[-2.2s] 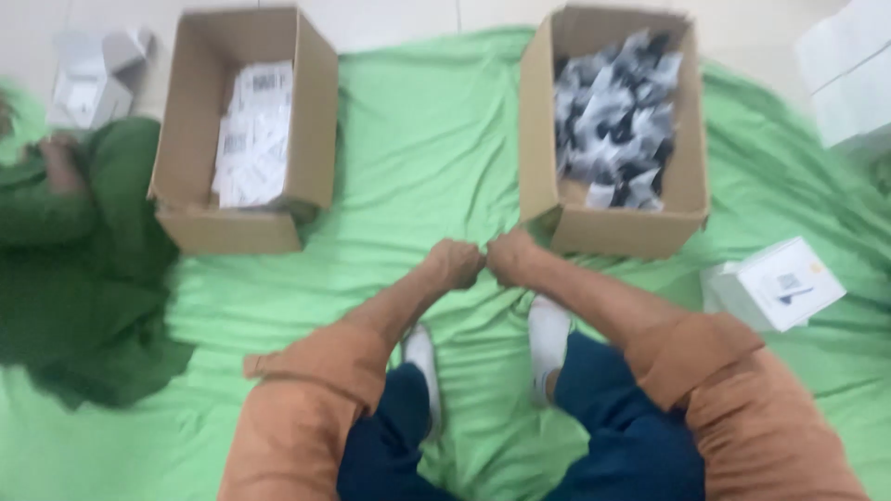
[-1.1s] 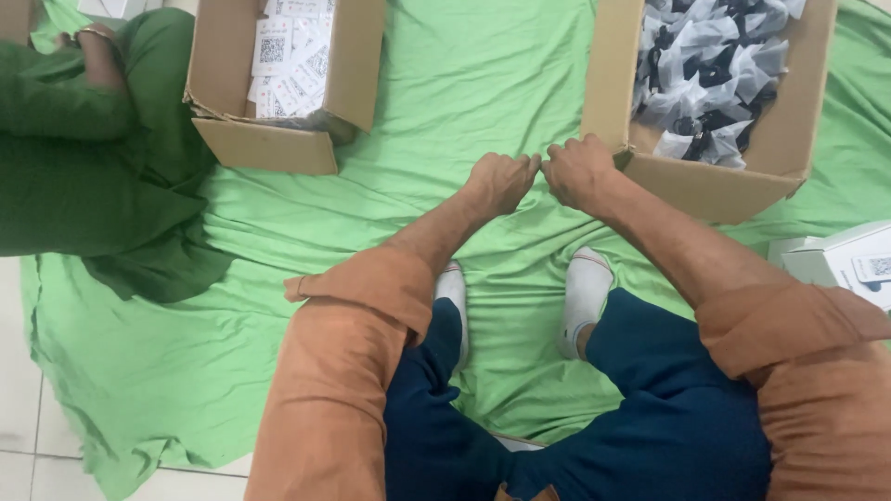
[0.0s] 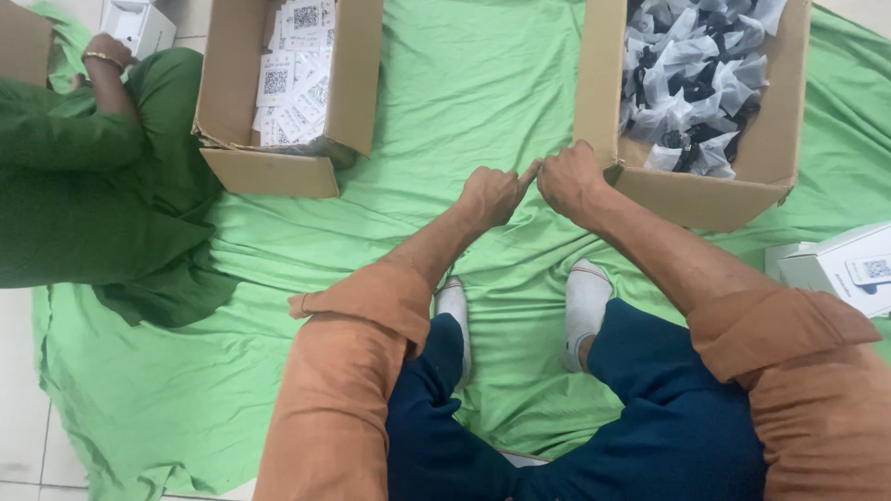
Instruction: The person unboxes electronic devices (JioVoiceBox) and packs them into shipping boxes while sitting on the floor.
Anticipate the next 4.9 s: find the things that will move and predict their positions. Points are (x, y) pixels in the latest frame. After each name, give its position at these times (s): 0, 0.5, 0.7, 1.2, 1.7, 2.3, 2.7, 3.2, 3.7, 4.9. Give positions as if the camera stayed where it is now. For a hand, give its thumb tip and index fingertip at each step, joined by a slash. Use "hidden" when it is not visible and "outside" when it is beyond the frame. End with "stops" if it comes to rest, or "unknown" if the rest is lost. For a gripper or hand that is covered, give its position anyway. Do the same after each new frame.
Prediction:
left hand: (508, 197)/(537, 158) (510, 198)/(538, 161) (508, 197)/(538, 161) (507, 202)/(537, 167) (504, 205)/(536, 171) (506, 205)/(536, 173) (506, 205)/(536, 173) (513, 206)/(537, 176) (511, 210)/(535, 177) (483, 235)/(486, 209)
right hand: (552, 182)/(559, 184) (550, 184)/(560, 187) (555, 189)/(561, 193) (555, 197)/(559, 198) (552, 202)/(558, 199) (553, 201)/(557, 199) (550, 209)/(557, 200) (549, 216)/(556, 201) (547, 217)/(555, 201) (506, 248)/(502, 229)

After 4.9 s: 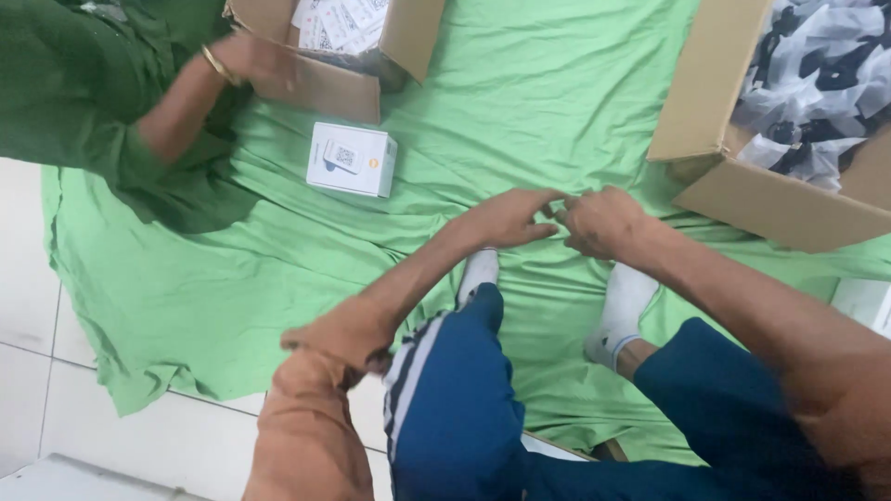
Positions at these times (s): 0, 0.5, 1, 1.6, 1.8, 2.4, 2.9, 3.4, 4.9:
white JioVoiceBox product box: (351, 160) (351, 160) (483, 166) (560, 188) (562, 183) (548, 199) (530, 210) (556, 167) (581, 177)
left hand: (549, 232)/(558, 199) (295, 195)/(302, 203) (434, 214)/(428, 210) (507, 236)/(506, 227) (508, 241)/(509, 231) (522, 258)/(524, 237) (559, 254)/(557, 214) (544, 253)/(539, 213) (511, 232)/(530, 216)
right hand: (568, 247)/(568, 223) (393, 234)/(412, 207) (508, 177)/(520, 172) (573, 203)/(587, 168) (553, 245)/(564, 171) (546, 239)/(527, 212) (561, 297)/(499, 236) (633, 126)/(622, 102) (525, 226)/(523, 218)

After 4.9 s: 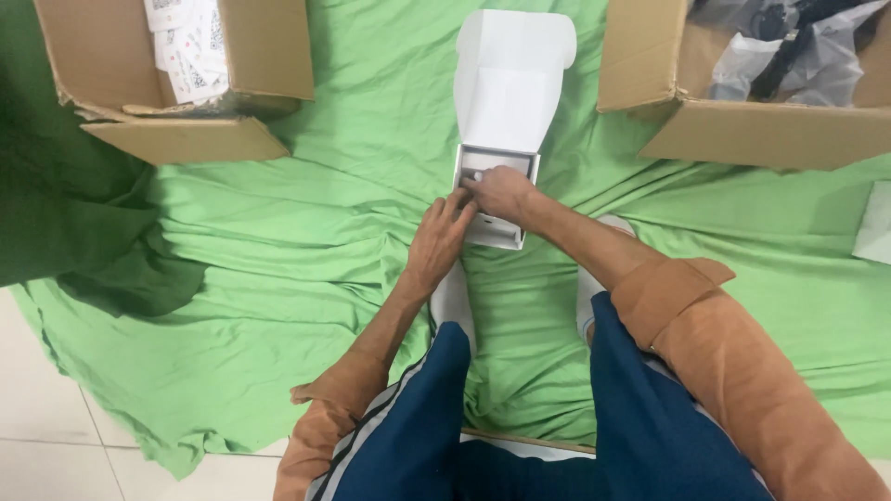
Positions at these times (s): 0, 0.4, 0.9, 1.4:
white JioVoiceBox product box: (493, 195) (554, 186) (750, 231) (750, 231)
black power adapter in translucent wrap: (473, 177) (646, 123) (808, 72) hidden
left hand: (459, 225)/(473, 201) (508, 163)/(512, 109) (761, 67)/(761, 52) (550, 100)/(561, 81)
right hand: (480, 194)/(476, 185) (621, 129)/(660, 92) (804, 82)/(852, 53) (680, 87)/(693, 71)

